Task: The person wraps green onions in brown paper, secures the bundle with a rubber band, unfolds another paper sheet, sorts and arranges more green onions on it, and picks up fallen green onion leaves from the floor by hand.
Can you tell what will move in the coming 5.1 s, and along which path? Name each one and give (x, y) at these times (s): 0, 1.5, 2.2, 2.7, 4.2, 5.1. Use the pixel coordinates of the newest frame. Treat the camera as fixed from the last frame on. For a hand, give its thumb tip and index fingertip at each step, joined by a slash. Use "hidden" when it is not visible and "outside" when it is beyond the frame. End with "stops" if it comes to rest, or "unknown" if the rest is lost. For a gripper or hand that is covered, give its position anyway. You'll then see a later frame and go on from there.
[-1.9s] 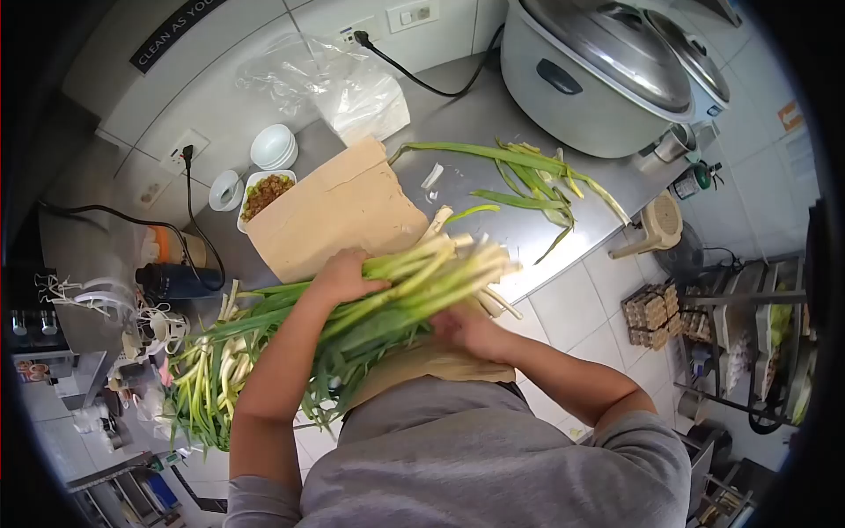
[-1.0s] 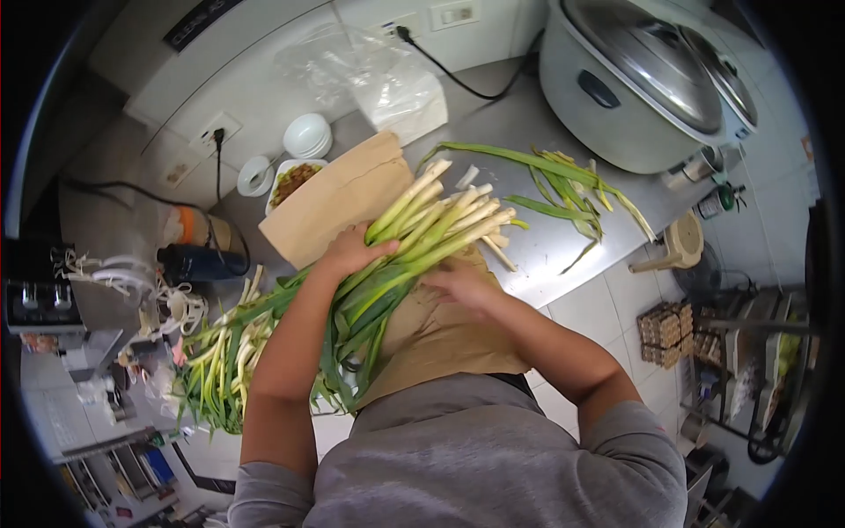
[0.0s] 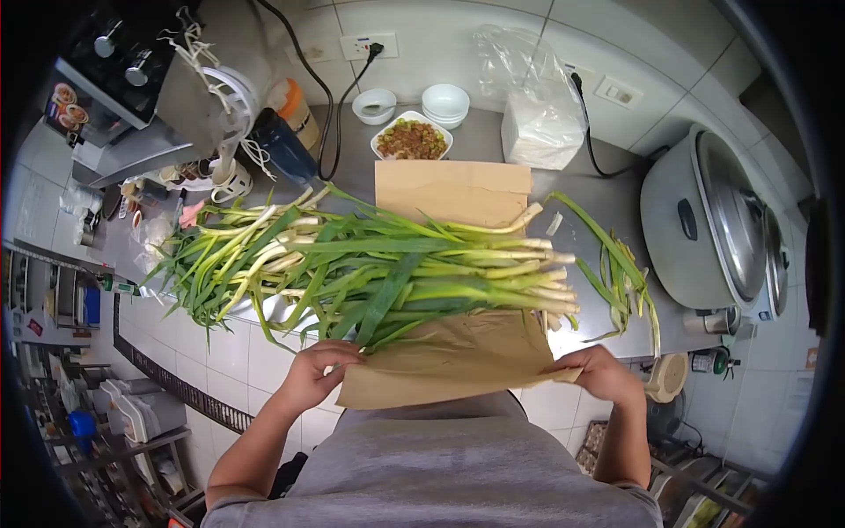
bunch of green onions: (429, 271) (456, 294) (454, 293) (441, 288) (447, 306) (466, 304)
brown paper sheet: (452, 323) (453, 244) (459, 245) (462, 248) (469, 269) (467, 264)
left hand: (350, 368)/(361, 364) (438, 219)/(449, 195) (444, 283)/(439, 262) (451, 274)/(439, 263) (358, 288)/(343, 288) (419, 267)/(402, 249)
right hand: (559, 381)/(546, 369) (405, 283)/(432, 277) (460, 265)/(483, 267) (474, 325)/(478, 277) (494, 343)/(485, 311) (488, 338)/(477, 297)

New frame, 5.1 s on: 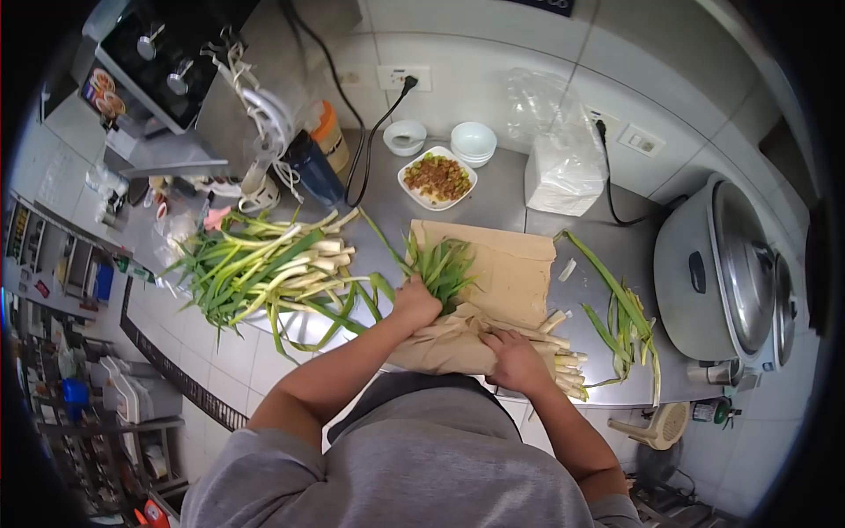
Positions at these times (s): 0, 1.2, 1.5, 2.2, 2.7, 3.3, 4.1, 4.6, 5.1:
bunch of green onions: (473, 341) (473, 324) (462, 322) (480, 328) (486, 333) (476, 328) (503, 306) (504, 323) (502, 312)
brown paper sheet: (478, 304) (457, 290) (459, 287) (473, 295) (474, 295) (475, 293) (486, 274) (492, 295) (488, 288)
left hand: (432, 302)/(417, 281) (456, 310)/(454, 310) (358, 290)/(350, 328) (434, 288)/(429, 286) (452, 315)/(445, 311) (459, 358)/(458, 300) (470, 328)/(485, 273) (460, 348)/(478, 294) (463, 344)/(483, 286)
right hand: (490, 376)/(484, 336) (466, 365)/(464, 299) (462, 366)/(466, 307) (466, 369)/(469, 317) (465, 362)/(471, 292) (473, 348)/(462, 313) (476, 331)/(489, 280) (477, 353)/(487, 297) (481, 346)/(485, 295)

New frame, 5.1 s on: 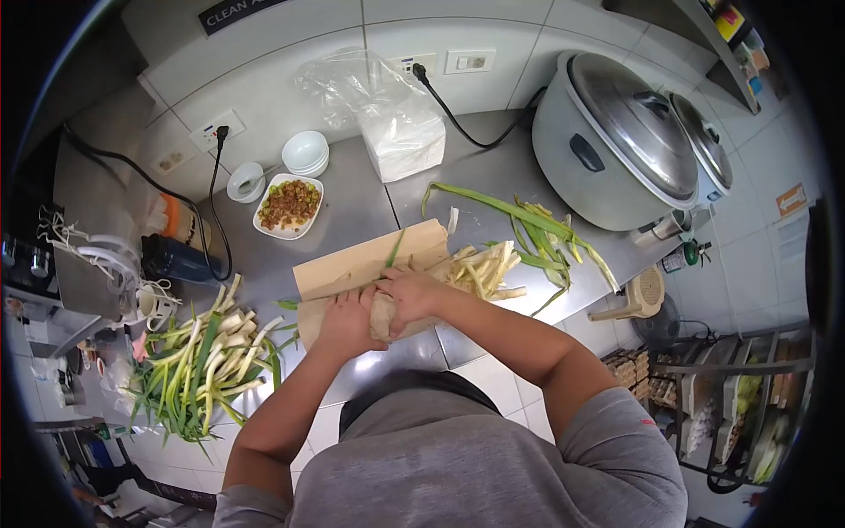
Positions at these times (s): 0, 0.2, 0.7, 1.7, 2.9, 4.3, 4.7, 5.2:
bunch of green onions: (403, 298) (400, 298) (407, 300) (394, 309) (395, 315) stops
brown paper sheet: (378, 284) (379, 287) (391, 293) (378, 301) (373, 306) (368, 310) stops
single green onion: hidden hidden hidden hidden (466, 271) (467, 229) (500, 214) (377, 281)
left hand: (384, 347)/(371, 285) (383, 345)/(369, 285) (382, 346)/(370, 289) (371, 359)/(355, 304) (372, 358)/(355, 306) stops
right hand: (401, 339)/(380, 290) (418, 338)/(400, 295) (475, 281)/(488, 276) (475, 270)/(480, 274) (477, 269)/(475, 262) (489, 202)/(487, 198) (531, 178)/(534, 167) (377, 276)/(375, 272)

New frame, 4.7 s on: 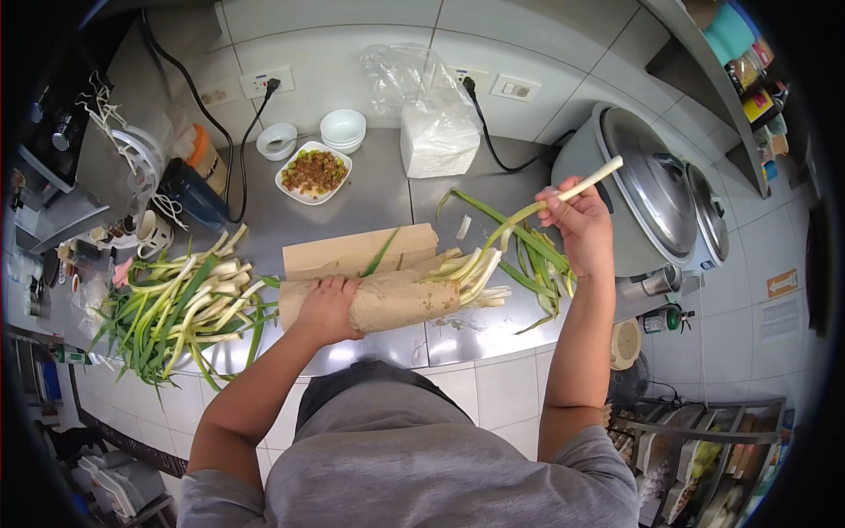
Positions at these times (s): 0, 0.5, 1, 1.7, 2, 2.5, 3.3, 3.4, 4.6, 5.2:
bunch of green onions: (393, 297) (389, 301) (385, 296) (385, 293) (383, 292) (387, 295) (390, 294) (389, 292) (407, 281) (413, 283)
brown paper sheet: (372, 286) (370, 290) (362, 287) (364, 282) (362, 282) (369, 285) (369, 284) (369, 283) (392, 276) (399, 278)
single green onion: (531, 211) (390, 259) (351, 274) (351, 271) (351, 271) (351, 271) (351, 271) (351, 271) hidden hidden
small onion skin scrap: hidden hidden hidden hidden hidden hidden (450, 257) (464, 230) (507, 239) (507, 239)
right hand: (557, 194)/(562, 185) (386, 258)/(385, 254) (371, 272)/(373, 269) (364, 258)/(362, 244) (367, 257)/(364, 244) (433, 238)/(434, 232) (451, 245)/(448, 243) (466, 233)/(462, 229) (492, 290)/(494, 275) (479, 290)/(480, 286)

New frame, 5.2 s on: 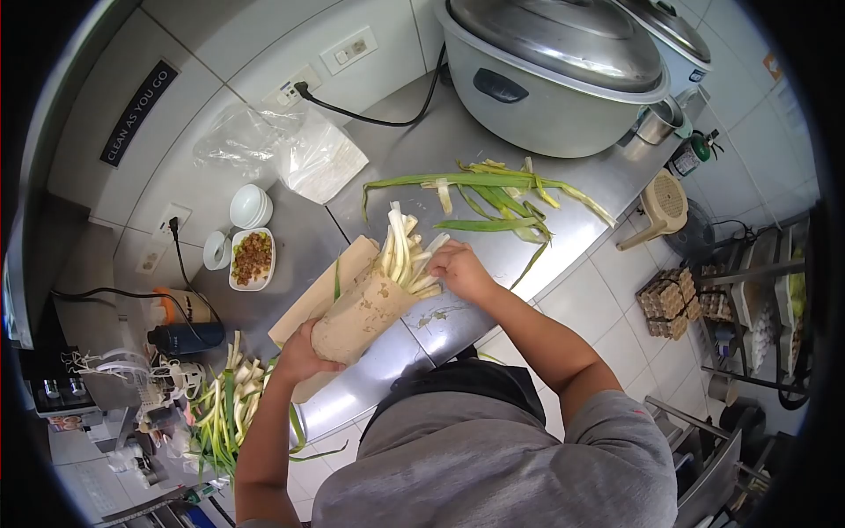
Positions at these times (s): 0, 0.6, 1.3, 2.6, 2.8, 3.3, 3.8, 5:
white onion peel strip: hidden hidden hidden (422, 268) (445, 226) (488, 156) stops
right hand: (434, 274)/(432, 271) (481, 232)/(483, 207) (474, 214)/(470, 206) (396, 289)/(395, 290) (462, 191)/(452, 195) (401, 253)/(400, 251) (431, 247)/(430, 242) (430, 225)/(418, 223)

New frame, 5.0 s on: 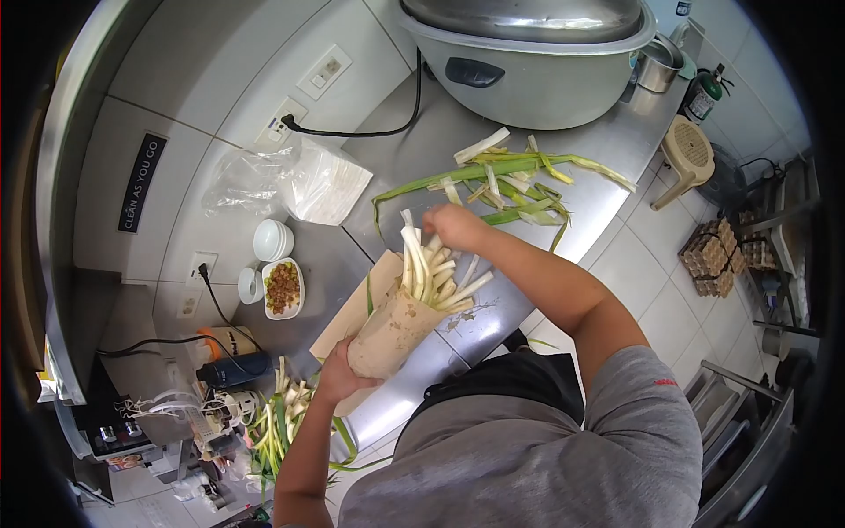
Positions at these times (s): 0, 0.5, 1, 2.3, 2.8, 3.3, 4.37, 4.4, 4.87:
bunch of green onions: (397, 325) (397, 324) (396, 325) (357, 339) (344, 326) (347, 325) outside outside outside
brown paper sheet: (384, 330) (384, 330) (383, 330) (349, 345) (338, 335) (339, 339) outside outside outside
left hand: (380, 384)/(354, 336) (378, 384)/(354, 337) (379, 383)/(354, 336) (351, 375)/(345, 333) (343, 367)/(325, 326) (353, 356)/(358, 343) outside outside outside
right hand: (441, 228)/(429, 228) (443, 252)/(441, 245) (442, 257)/(431, 251) (386, 358)/(342, 331) (369, 345)/(321, 323) (358, 342)/(324, 324) outside outside (340, 515)/(339, 513)

